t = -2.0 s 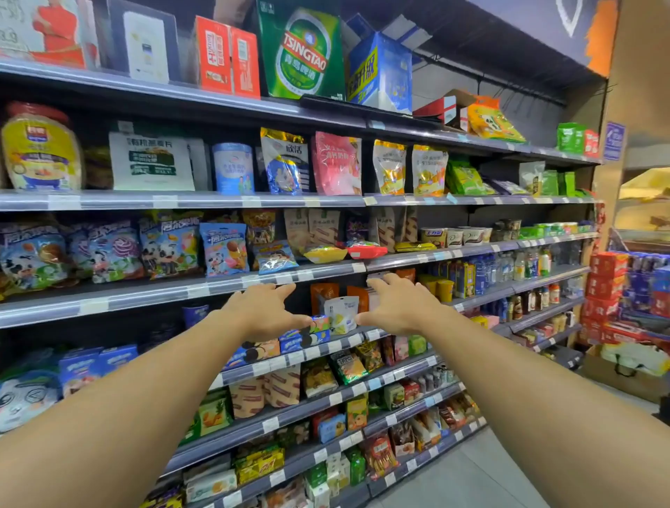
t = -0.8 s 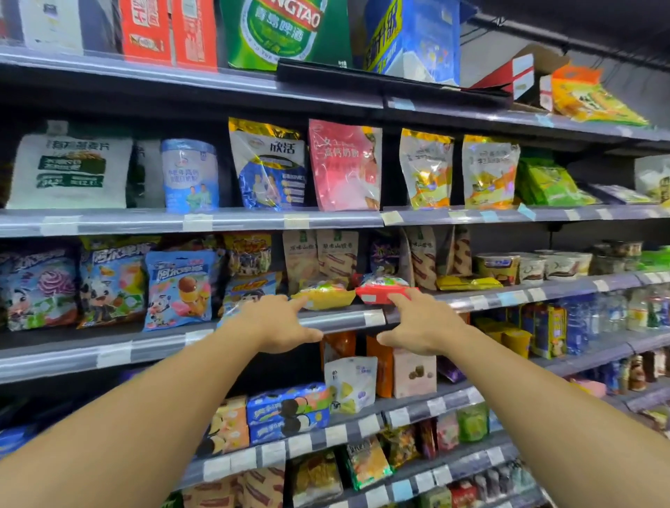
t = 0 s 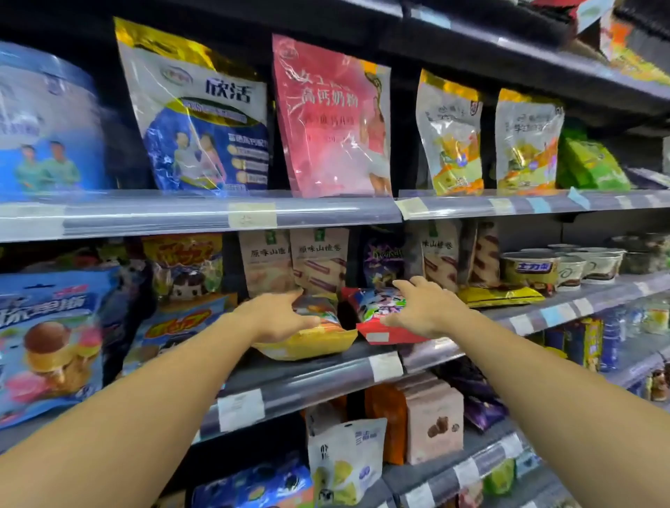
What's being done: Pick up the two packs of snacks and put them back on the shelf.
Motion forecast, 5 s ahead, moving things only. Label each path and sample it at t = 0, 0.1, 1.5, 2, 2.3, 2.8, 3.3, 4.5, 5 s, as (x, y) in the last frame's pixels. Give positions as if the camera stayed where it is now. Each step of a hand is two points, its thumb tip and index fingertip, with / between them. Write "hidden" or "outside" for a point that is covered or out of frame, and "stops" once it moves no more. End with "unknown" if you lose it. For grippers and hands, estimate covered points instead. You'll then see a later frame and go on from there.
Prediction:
yellow-edged Alpenliebe candy bag: (306, 331) (306, 331) (307, 322) (296, 316) (288, 321) (265, 344) outside hidden hidden
red-edged Alpenliebe candy bag: (385, 316) (385, 316) (396, 311) (402, 311) (407, 323) (426, 345) (415, 455) hidden hidden
left hand: (322, 317)/(301, 286) (323, 309)/(298, 286) (321, 308)/(299, 315) (304, 307)/(297, 311) (297, 311)/(277, 316) (257, 321)/(249, 342) outside unknown
right hand: (378, 315)/(395, 278) (379, 307)/(395, 277) (386, 295)/(392, 309) (397, 294)/(398, 303) (405, 312)/(406, 314) (426, 341)/(422, 333) (420, 447)/(394, 419) unknown

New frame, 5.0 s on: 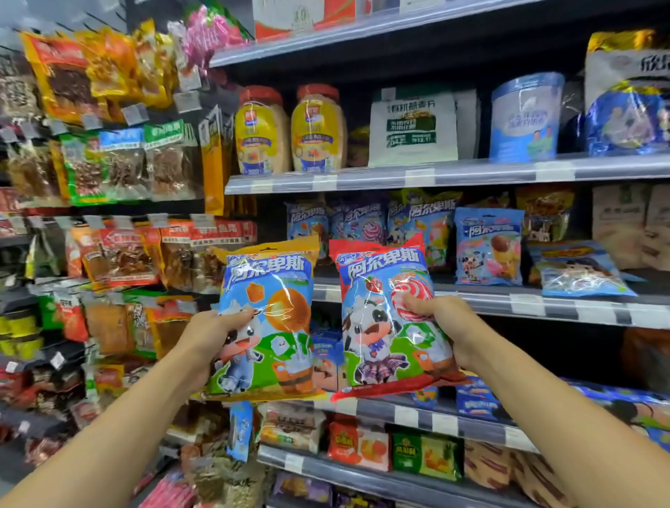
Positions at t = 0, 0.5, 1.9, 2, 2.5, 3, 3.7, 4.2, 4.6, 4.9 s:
yellow-edged Alpenliebe candy bag: (264, 319) (282, 273) (299, 232) (299, 231) (303, 234) (303, 235) (305, 235) (305, 234) (308, 234) (303, 227)
red-edged Alpenliebe candy bag: (389, 316) (374, 277) (368, 239) stops
left hand: (255, 309)/(259, 313) (276, 261)/(277, 272) (296, 226)/(294, 225) (297, 226)/(295, 224) (299, 233)/(299, 229) (304, 249)/(303, 235) (308, 255)/(305, 236) (313, 256)/(309, 240) (315, 253)/(292, 225) (328, 255)/(323, 235)
right hand: (396, 297)/(396, 307) (378, 256)/(378, 265) (358, 232)/(369, 232) (358, 234)/(369, 234) (365, 235)/(374, 232) (357, 249)/(375, 240) (339, 284)/(355, 282) (341, 289)/(359, 285) (339, 287)/(356, 284) (369, 273)/(387, 258)

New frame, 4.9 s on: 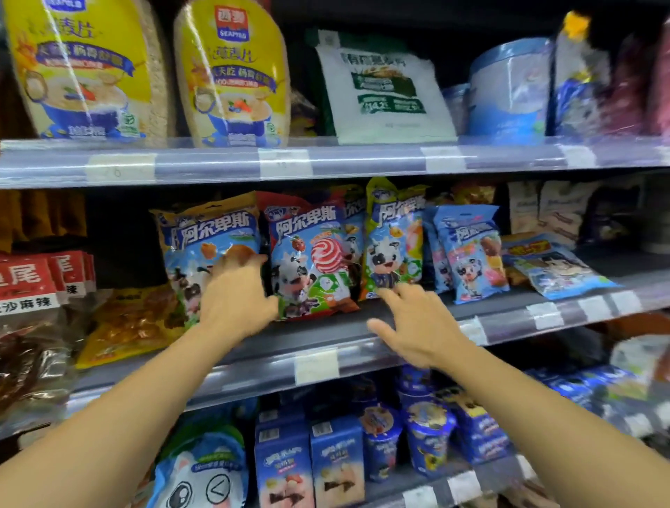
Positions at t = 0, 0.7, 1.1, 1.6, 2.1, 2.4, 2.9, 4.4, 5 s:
beige hawthorn slices pouch: hidden outside outside outside outside outside outside (669, 213) (659, 214)
left hand: (277, 296)/(256, 261) outside outside outside outside outside outside (663, 227)/(655, 228) (642, 212)/(653, 211)
right hand: (369, 317)/(378, 286) outside outside outside outside outside outside outside outside

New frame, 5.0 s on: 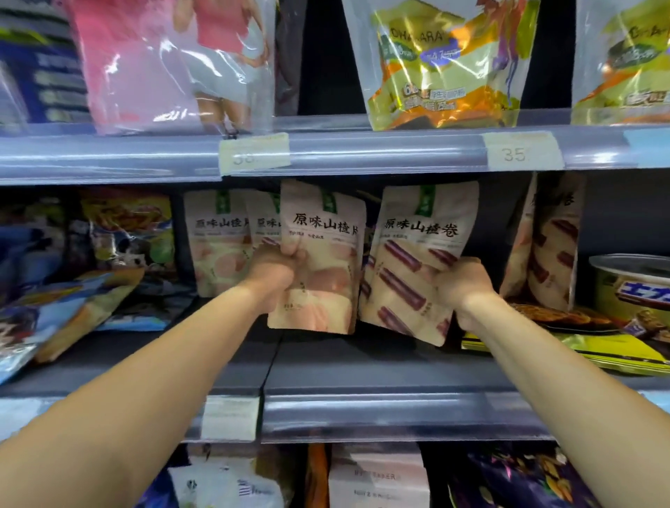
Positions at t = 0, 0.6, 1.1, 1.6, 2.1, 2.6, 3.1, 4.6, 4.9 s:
beige hawthorn slices pouch: (318, 259) (230, 266) (202, 255) (208, 255) stops
beige hawthorn rolls pouch: (418, 262) (327, 263) (310, 275) (318, 277) (317, 275) (312, 274) (294, 262) (281, 252) (276, 250)
left hand: (304, 251)/(304, 253) (212, 260)/(212, 263) (182, 245)/(187, 252) (183, 250)/(190, 247) (187, 256)/(193, 250) (187, 256)/(189, 257) (148, 377)/(177, 344) (166, 405)/(154, 393) (189, 359)/(204, 343)
right hand: (422, 262)/(430, 268) (341, 270)/(337, 261) (324, 281)/(326, 269) (335, 286)/(336, 277) (335, 282)/(337, 276) (330, 282)/(330, 273) (309, 269)/(313, 263) (307, 265)/(321, 267) (312, 301)/(337, 282)

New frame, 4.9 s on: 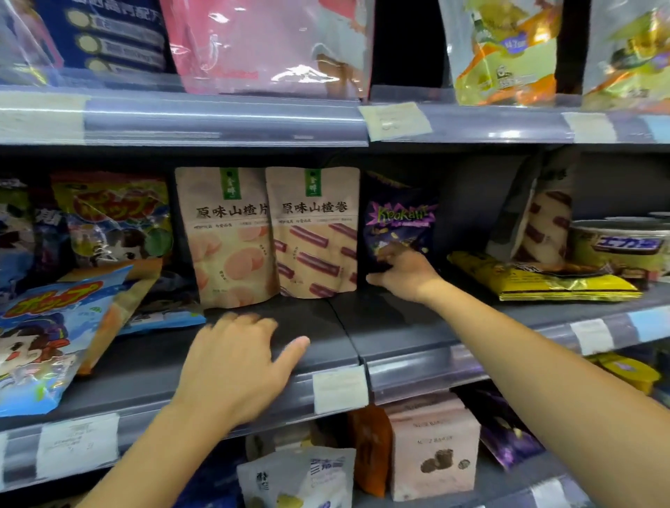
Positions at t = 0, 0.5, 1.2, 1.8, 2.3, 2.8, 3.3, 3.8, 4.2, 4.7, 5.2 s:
beige hawthorn slices pouch: (516, 209) (516, 209) (516, 209) (514, 208) (496, 205) (470, 216) (405, 250) (232, 287) (191, 265) (164, 262) (165, 259)
beige hawthorn rolls pouch: (548, 212) (548, 212) (548, 212) (545, 205) (558, 205) (575, 221) (526, 265) (440, 285) (382, 256) (324, 246) (319, 241)
left hand: (307, 334)/(281, 325) (500, 277)/(475, 230) (534, 238)/(493, 204) (519, 228)/(505, 231) (502, 218)/(483, 220) (469, 233)/(455, 227) (388, 271)/(387, 273) (209, 314)/(222, 301) (172, 296)/(183, 287) (152, 295)/(155, 285) (159, 290)/(148, 263)
right hand: (363, 275)/(375, 257) (536, 265)/(558, 209) (548, 247)/(571, 209) (534, 225)/(543, 222) (552, 218)/(548, 219) (568, 231)/(560, 226) (539, 262)/(503, 275) (458, 288)/(440, 293) (402, 278)/(398, 270) (346, 269)/(348, 263) (337, 267)/(341, 261)

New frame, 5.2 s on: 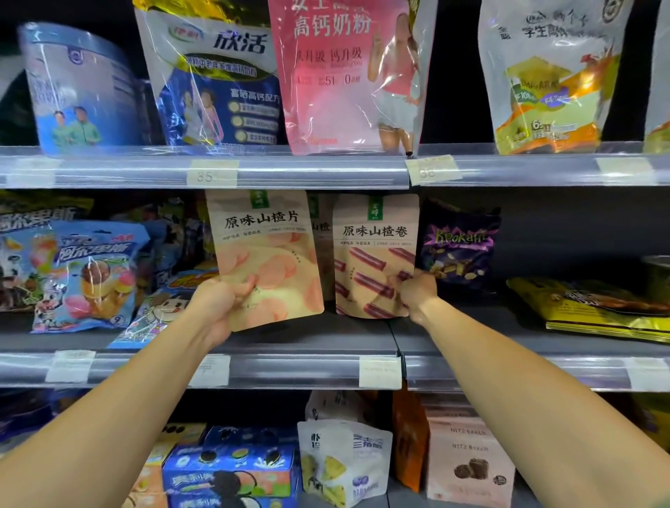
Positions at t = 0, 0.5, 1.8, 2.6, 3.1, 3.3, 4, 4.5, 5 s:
beige hawthorn slices pouch: (265, 259) (270, 256) (287, 256) stops
left hand: (259, 280)/(254, 261) (258, 272)/(259, 264) (267, 276)/(272, 264) (265, 277)/(275, 262) (279, 277)/(264, 270) (315, 312)/(306, 279) outside/(518, 415) outside outside
right hand: (390, 279)/(393, 274) (407, 293)/(429, 290) (380, 364)/(396, 339) (381, 364)/(395, 339) (382, 364)/(397, 335) (382, 365)/(397, 332) outside/(643, 436) outside outside

